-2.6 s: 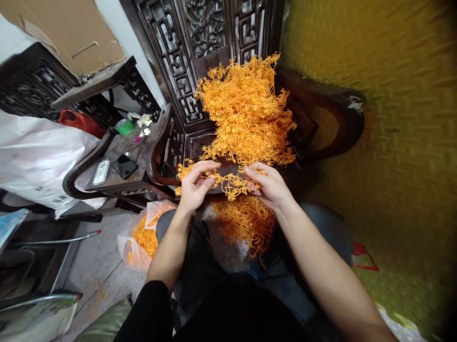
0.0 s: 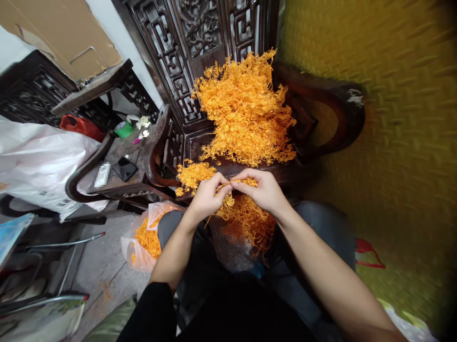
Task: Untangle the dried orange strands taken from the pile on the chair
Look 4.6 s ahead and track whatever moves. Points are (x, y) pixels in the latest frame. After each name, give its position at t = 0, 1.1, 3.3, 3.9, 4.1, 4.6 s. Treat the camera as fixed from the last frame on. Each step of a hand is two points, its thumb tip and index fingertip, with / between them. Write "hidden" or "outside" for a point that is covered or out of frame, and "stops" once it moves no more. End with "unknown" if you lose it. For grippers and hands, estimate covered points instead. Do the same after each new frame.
small tangled bunch of dried orange strands: (226, 202) (220, 187) (172, 178) (200, 183) (211, 190) (221, 189)
left hand: (232, 186)/(228, 188) (223, 172)/(215, 175) (160, 162)/(162, 168) (193, 168)/(192, 171) (208, 171)/(204, 176) (223, 167)/(216, 172)
right hand: (231, 182)/(232, 182) (255, 172)/(258, 168) (218, 180)/(222, 160) (209, 174)/(210, 162) (219, 171)/(221, 173) (231, 181)/(237, 179)

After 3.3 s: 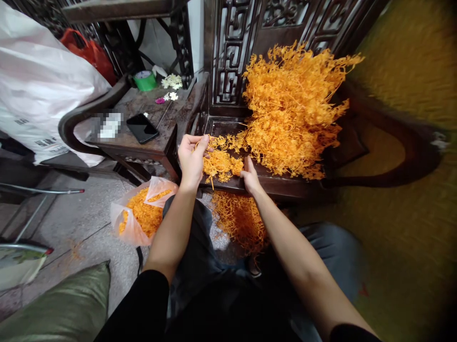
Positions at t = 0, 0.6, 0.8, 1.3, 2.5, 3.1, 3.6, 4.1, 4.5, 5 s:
small tangled bunch of dried orange strands: (213, 157) (250, 174) (262, 185) (281, 188) (284, 190) (279, 196) (243, 184) (238, 219) (243, 239) hidden
left hand: (209, 133)/(202, 141) (255, 154)/(243, 157) (271, 163)/(256, 167) (295, 164)/(271, 167) (293, 177)/(274, 170) (295, 177)/(277, 175) (249, 148)/(233, 152) (258, 200)/(253, 198) (252, 223)/(256, 225) (282, 230)/(280, 235)
right hand: (238, 174)/(247, 154) (266, 166)/(266, 153) (282, 168)/(280, 170) (302, 184)/(305, 183) (305, 178)/(298, 178) (290, 179)/(285, 186) (323, 168)/(322, 179) (246, 164)/(243, 159) (231, 170)/(231, 161) (231, 154)/(230, 153)

